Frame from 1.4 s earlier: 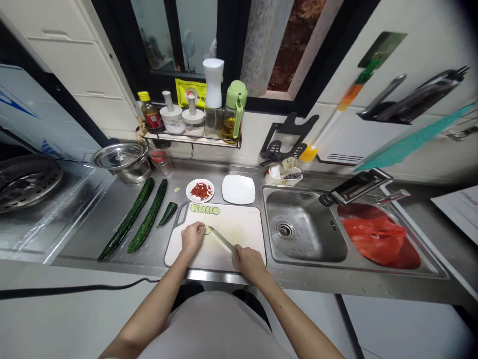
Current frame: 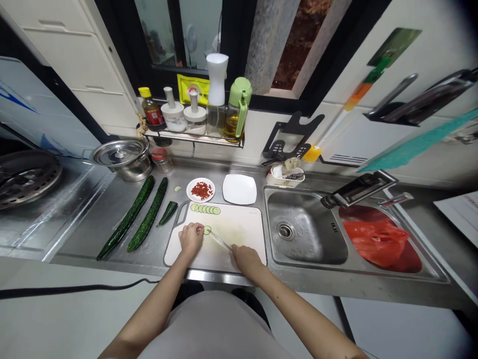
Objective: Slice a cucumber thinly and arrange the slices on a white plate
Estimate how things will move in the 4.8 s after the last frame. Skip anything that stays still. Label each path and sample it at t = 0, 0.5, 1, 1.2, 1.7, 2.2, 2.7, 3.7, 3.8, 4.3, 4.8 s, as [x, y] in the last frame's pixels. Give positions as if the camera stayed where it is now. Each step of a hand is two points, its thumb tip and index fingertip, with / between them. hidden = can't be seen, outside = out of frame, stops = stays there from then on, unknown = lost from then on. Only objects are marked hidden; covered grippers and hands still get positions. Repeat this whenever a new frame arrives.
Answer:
kitchen knife with black handle: [226, 246] [224, 244] [226, 248] [225, 247] [226, 246] [225, 245] [229, 247] [236, 245] [236, 244] [241, 242] [244, 244]
round cucumber slice: [207, 229] [207, 229] [207, 230] [207, 230] [208, 229] [209, 231] [210, 230] [194, 217] stops
left hand: [202, 228]/[203, 228] [202, 228]/[204, 228] [203, 229]/[203, 228] [204, 230]/[203, 228] [203, 230]/[205, 228] [202, 229]/[206, 228] [204, 230]/[205, 229] [189, 217]/[189, 217] [189, 217]/[189, 217] [215, 211]/[216, 205] [215, 211]/[217, 211]
right hand: [239, 253]/[235, 253] [236, 252]/[232, 251] [241, 257]/[236, 255] [238, 255]/[233, 253] [238, 255]/[233, 253] [238, 254]/[233, 253] [238, 253]/[237, 254] [243, 252]/[242, 254] [244, 251]/[243, 254] [248, 251]/[248, 254] [250, 252]/[250, 255]

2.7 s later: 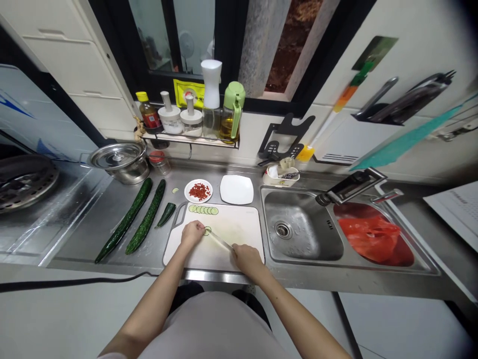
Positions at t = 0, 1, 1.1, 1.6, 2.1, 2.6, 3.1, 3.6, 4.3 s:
kitchen knife with black handle: [227, 246] [233, 244] [234, 243] [239, 241] [242, 243] [233, 248] [229, 249] stops
round cucumber slice: [208, 230] [191, 217] stops
round cucumber slice: [214, 211] [214, 211] [214, 211] [215, 211] [215, 212] [210, 230] stops
left hand: [203, 230]/[203, 229] [187, 218]/[187, 217] [187, 218]/[187, 217] [213, 212]/[213, 205] [213, 211]/[214, 211] [206, 226]/[208, 227] stops
right hand: [236, 251]/[235, 253] [241, 250]/[240, 253] [241, 250]/[241, 252] [246, 249]/[245, 252] [248, 250]/[248, 253] [240, 253]/[241, 256] [237, 255]/[237, 258] [240, 258]/[236, 258] [237, 254]/[232, 253]

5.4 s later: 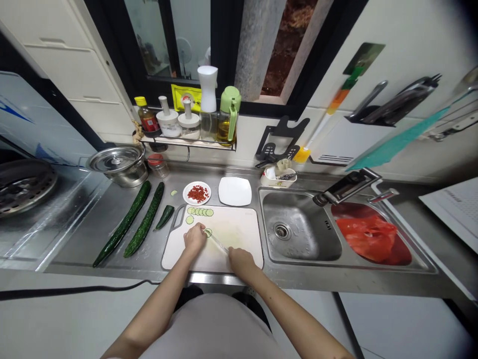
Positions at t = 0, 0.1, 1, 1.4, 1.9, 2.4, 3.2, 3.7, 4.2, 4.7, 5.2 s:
kitchen knife with black handle: [223, 249] [223, 249] [225, 249] [225, 249] [225, 248] [237, 246] [236, 243] [236, 244] [238, 242] [240, 243] [236, 245]
round cucumber slice: [208, 232] [208, 233] [209, 233] [208, 233] [209, 233] [209, 232] [188, 224] stops
round cucumber slice: [210, 212] [210, 212] [210, 212] [210, 212] [210, 212] [210, 212] [210, 212] [210, 212] [210, 212] [210, 212] [211, 229]
left hand: [202, 234]/[204, 229] [202, 234]/[203, 226] [203, 234]/[204, 230] [203, 234]/[205, 231] [203, 234]/[206, 231] [207, 233]/[206, 231] [186, 221]/[187, 222] [185, 220]/[185, 221] [206, 214]/[205, 208] [208, 213]/[208, 209] [207, 227]/[208, 224]
right hand: [235, 256]/[231, 255] [234, 255]/[231, 255] [234, 257]/[232, 258] [235, 257]/[231, 257] [235, 255]/[232, 256] [243, 254]/[242, 258] stops

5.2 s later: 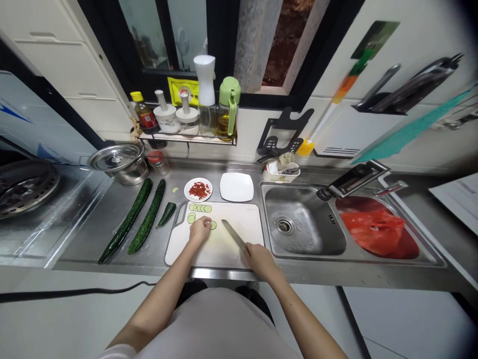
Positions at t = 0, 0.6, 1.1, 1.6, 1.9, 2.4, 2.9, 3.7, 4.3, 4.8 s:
kitchen knife with black handle: [239, 241] [231, 246] stops
right hand: [246, 249]/[247, 252] [239, 253]/[241, 256] [240, 253]/[241, 256] [242, 254]/[241, 255] [241, 255]/[239, 256] [240, 251]/[237, 252] stops

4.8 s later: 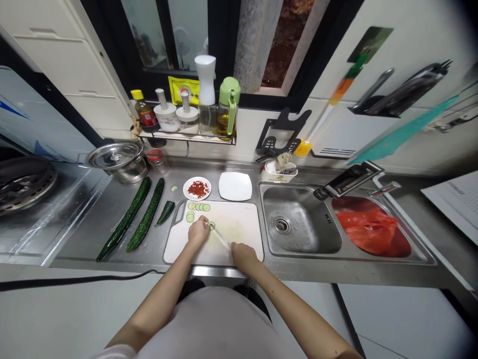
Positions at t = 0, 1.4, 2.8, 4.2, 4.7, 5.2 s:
kitchen knife with black handle: [226, 243] [232, 246] [241, 237] stops
round cucumber slice: [211, 225] [212, 225] [190, 222] hidden [188, 221] [188, 221]
round cucumber slice: [207, 207] [207, 207] [207, 207] [207, 207] [207, 207] [211, 218]
left hand: [206, 227]/[208, 222] [208, 227]/[209, 223] [187, 220]/[186, 220] [199, 210]/[199, 206] [206, 209]/[205, 204] [207, 216]/[209, 214]
right hand: [237, 251]/[234, 251] [242, 254]/[240, 256] [248, 246]/[248, 249] stops

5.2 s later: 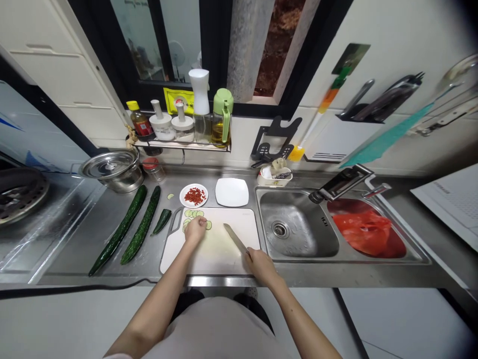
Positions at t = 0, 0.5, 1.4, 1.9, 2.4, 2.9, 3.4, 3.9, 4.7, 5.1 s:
kitchen knife with black handle: [240, 245] [231, 252] [229, 251] [229, 250] [226, 248] [231, 251] [226, 248] [226, 246] [225, 247] [237, 250]
left hand: [204, 223]/[206, 221] [203, 229]/[206, 228] [203, 230]/[207, 230] [203, 230]/[207, 231] [203, 230]/[207, 230] [205, 232]/[205, 230] [206, 233]/[207, 231] [206, 233]/[206, 231] [204, 232]/[207, 230] [209, 232]/[208, 233]
right hand: [247, 253]/[247, 256] [240, 260]/[241, 262] [240, 259]/[239, 260] [240, 257]/[238, 257] [238, 255]/[234, 254] [244, 262]/[241, 261] [239, 258]/[234, 257] [239, 257]/[234, 256] [238, 256]/[234, 255] [246, 258]/[246, 261]

